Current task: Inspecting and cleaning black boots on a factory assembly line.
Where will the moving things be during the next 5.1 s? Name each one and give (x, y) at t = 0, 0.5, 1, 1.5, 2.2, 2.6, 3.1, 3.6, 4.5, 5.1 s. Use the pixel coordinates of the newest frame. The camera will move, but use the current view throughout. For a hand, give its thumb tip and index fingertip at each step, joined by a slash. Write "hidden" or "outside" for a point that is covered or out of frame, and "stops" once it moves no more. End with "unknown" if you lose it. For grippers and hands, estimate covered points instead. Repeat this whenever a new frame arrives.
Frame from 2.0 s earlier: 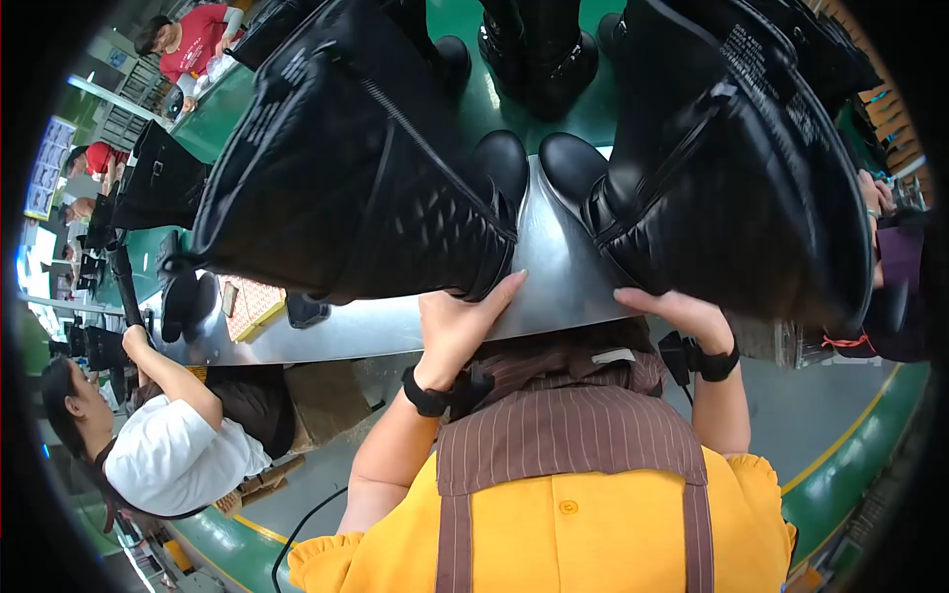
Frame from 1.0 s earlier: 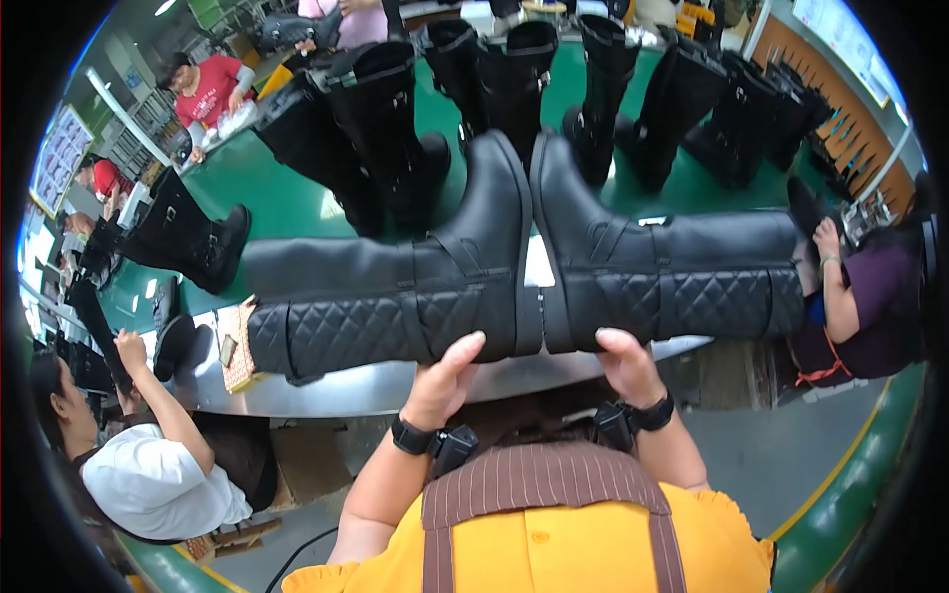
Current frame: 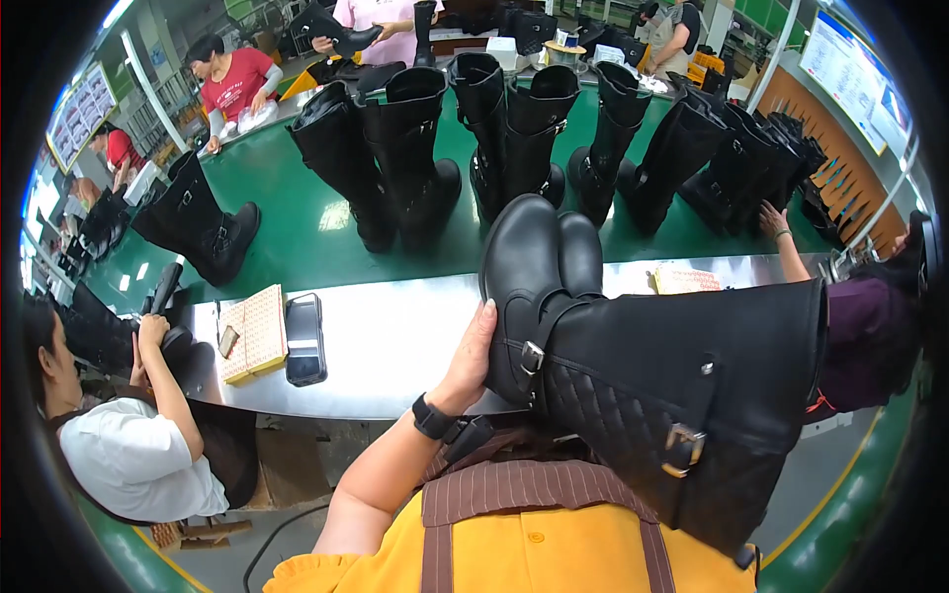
black quilted tall boot: (638, 363) (491, 209) (485, 227) (485, 199) (472, 199) (454, 218) (428, 199) (420, 168) (509, 262) (539, 270)
black quilted tall boot: (581, 259) (625, 213) (603, 226) (600, 199) (608, 202) (555, 227) (500, 261) (496, 266) (600, 305) (633, 214)
small round orange sticker: hidden hidden hidden hidden hidden hidden hidden (693, 325) (587, 153) hidden
left hand: (486, 302)/(505, 285) (441, 318)/(484, 302) (439, 320)/(475, 306) (447, 323)/(466, 305) (448, 328)/(443, 302) (423, 319)/(466, 309) (428, 312)/(474, 308) (418, 319)/(460, 321) (444, 311)/(485, 305) (453, 311)/(496, 312)
right hand: (601, 331)/(573, 318) (643, 315)/(603, 301) (651, 319)/(615, 305) (640, 322)/(606, 310) (633, 333)/(609, 313) (592, 321)/(586, 304) (624, 322)/(624, 320) (690, 325)/(696, 321) (598, 152)/(602, 142) (631, 347)/(650, 171)

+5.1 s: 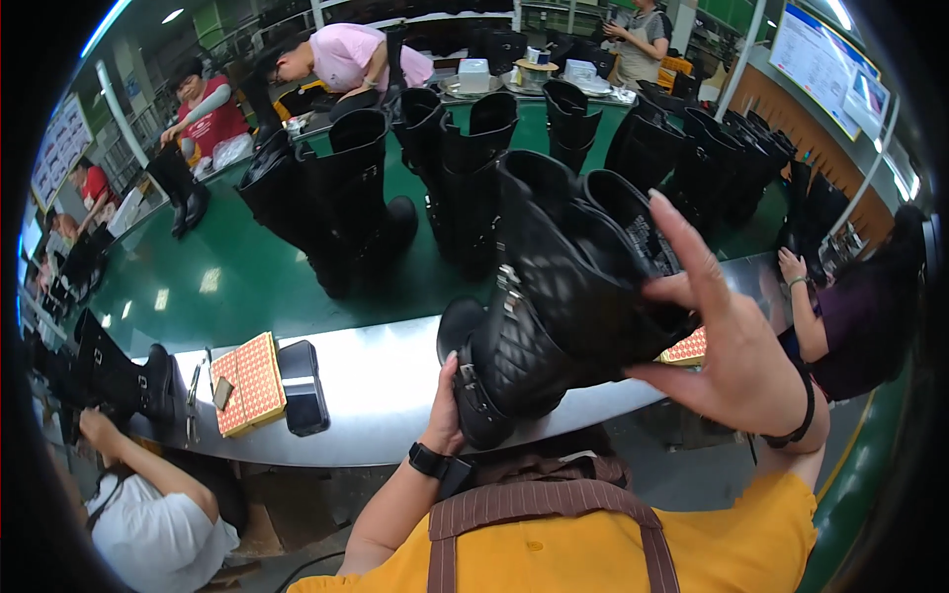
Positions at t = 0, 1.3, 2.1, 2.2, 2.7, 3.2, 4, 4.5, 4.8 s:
black quilted tall boot: (541, 311) (457, 26) (409, 78) stops
black quilted tall boot: (630, 245) (493, 12) (454, 82) stops
black quilted tall boot: (423, 156) (423, 156) (423, 156) (414, 185) (476, 278) (406, 306) (418, 382) (420, 337) (413, 315)
black quilted tall boot: (474, 170) (474, 170) (474, 170) (463, 210) (581, 270) (608, 292) (639, 302) stops
left hand: (452, 352)/(495, 348) (410, 329)/(432, 326) (425, 331)/(437, 327) (422, 329)/(436, 325) (529, 380)/(444, 288) (451, 374)/(441, 353) (440, 530)/(456, 516) (399, 436)/(384, 445) (429, 371)/(326, 389)
right hand: (645, 386)/(660, 217) outside (407, 165)/(411, 112) (406, 164)/(420, 131) (554, 361)/(524, 304) (654, 335)/(653, 278) (481, 341)/(483, 342) (500, 330)/(506, 350) (495, 347)/(494, 341)

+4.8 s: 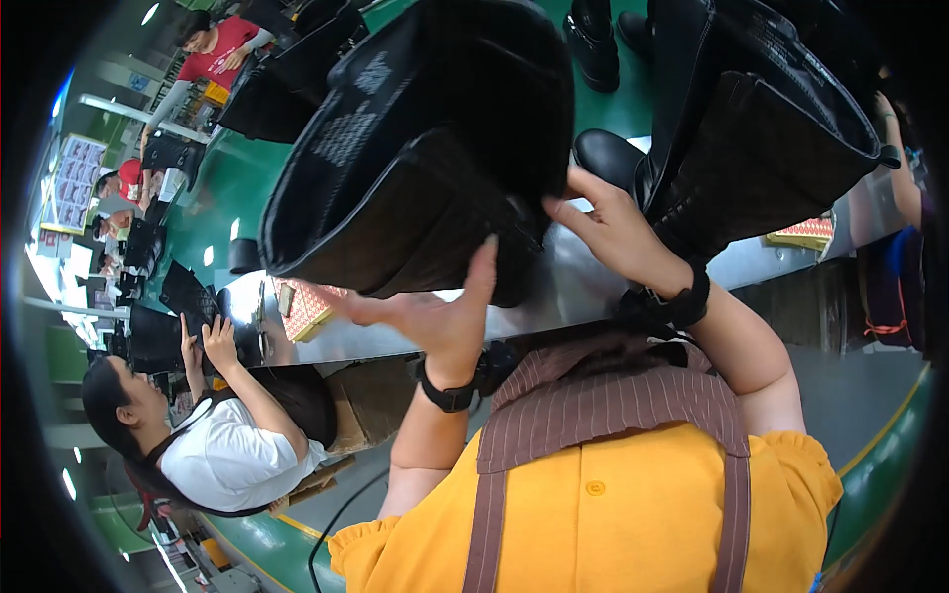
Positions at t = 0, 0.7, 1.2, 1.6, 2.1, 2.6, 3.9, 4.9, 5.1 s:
black quilted tall boot: (437, 170) (411, 200) (403, 172) (402, 187) (402, 187) (402, 187) (402, 187) (444, 187) (423, 176)
black quilted tall boot: (734, 148) (734, 148) (734, 148) (734, 148) (721, 122) (718, 114) (700, 132) (675, 146) (678, 147)
left hand: (465, 236)/(322, 281) (524, 272)/(500, 258) (529, 268)/(481, 246) (609, 249)/(601, 227) (642, 234)/(642, 251) (672, 186)/(685, 214) (542, 332)/(518, 331) (350, 222)/(328, 172) (308, 164)/(283, 93)
right hand: (550, 200)/(552, 192) (524, 241)/(536, 266) (530, 251)/(507, 241) (675, 261)/(723, 202) (667, 242)/(671, 227) unknown

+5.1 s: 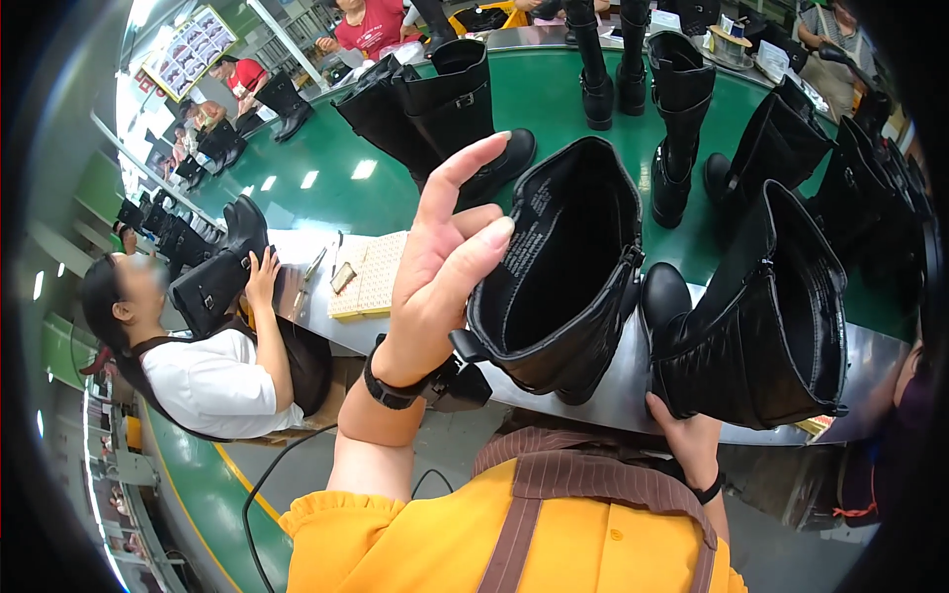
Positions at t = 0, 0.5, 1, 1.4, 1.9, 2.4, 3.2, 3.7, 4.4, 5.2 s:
black quilted tall boot: (560, 274) (536, 272) (547, 291) (540, 289) (529, 267) (558, 291) (624, 221) (727, 428) (613, 201) (618, 220)
black quilted tall boot: (741, 326) (741, 320) (745, 338) (749, 336) (746, 315) (769, 362) (559, 333) (732, 282) (744, 242) (720, 245)
left hand: (492, 227)/(483, 140) (470, 240)/(454, 145) (451, 250)/(456, 164) (431, 238)/(456, 168) (587, 384)/(582, 354) (599, 365)/(634, 345) (633, 369)/(637, 322) (625, 302)/(642, 281) (555, 297)/(598, 286) (552, 297)/(586, 286)
right hand: (654, 402)/(678, 377) (675, 430)/(696, 387) (812, 238)/(788, 260) (836, 257)/(808, 258) (644, 403)/(667, 373) (732, 409)/(699, 376) (703, 333)/(733, 292) (739, 359)/(707, 333) (747, 362)/(722, 329) (741, 352)/(715, 329)

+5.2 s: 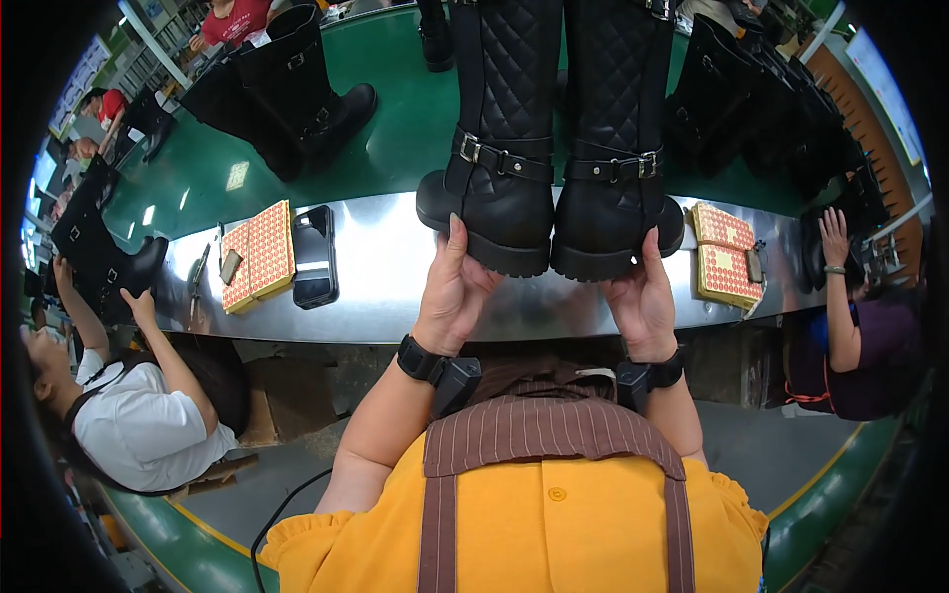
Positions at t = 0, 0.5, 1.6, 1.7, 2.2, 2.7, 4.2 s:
black quilted tall boot: (501, 133) (494, 116) (522, 142) (572, 154) (624, 260) outside outside
black quilted tall boot: (611, 141) (615, 122) (647, 182) (695, 219) (678, 308) hidden outside
left hand: (447, 217)/(480, 203) (449, 218)/(473, 201) (496, 247)/(524, 221) (496, 245)/(536, 234) (529, 276)/(560, 285) (470, 185)/(502, 187) (478, 200)/(496, 199)
right hand: (656, 233)/(623, 221) (653, 234)/(622, 221) (629, 283)/(701, 184) (705, 246)/(787, 126) (755, 229)/(710, 144) unknown

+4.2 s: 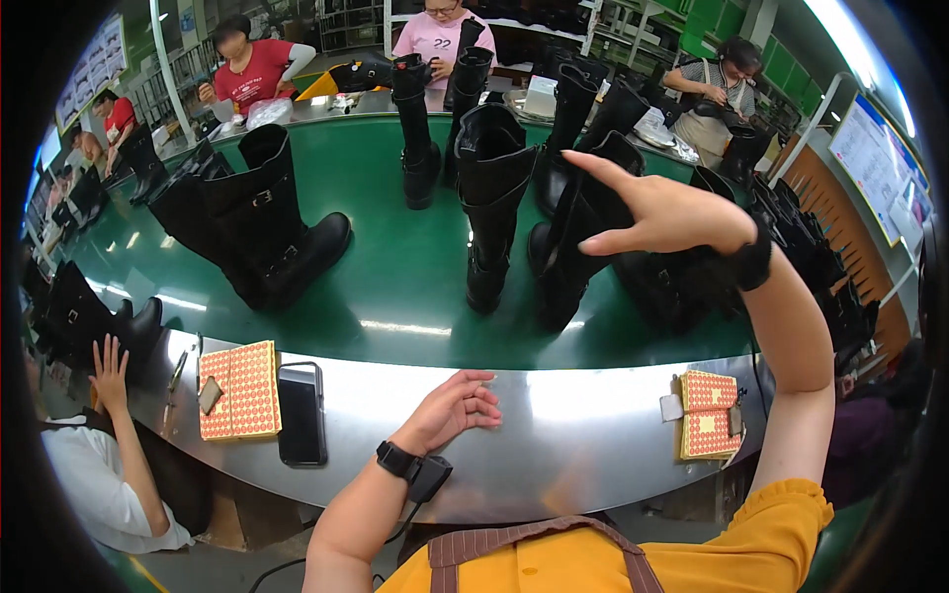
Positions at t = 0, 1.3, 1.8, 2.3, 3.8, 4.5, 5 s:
black quilted tall boot: (491, 205) (448, 351) (413, 367) (461, 410) (422, 363) (435, 365) (425, 355)
black quilted tall boot: (575, 245) (702, 432) (676, 376) (683, 385) stops
left hand: (473, 381)/(490, 379) (474, 439)/(472, 401) (457, 447)/(459, 421) (442, 517)/(285, 457) (468, 426)/(355, 420) (493, 462)/(474, 436) (514, 500)/(499, 493)
right hand: (589, 231)/(576, 141) (736, 444)/(791, 405) (602, 450)/(628, 426) (626, 472)/(650, 464) (516, 443)/(523, 427) (620, 456)/(592, 494) (724, 455)/(789, 419)

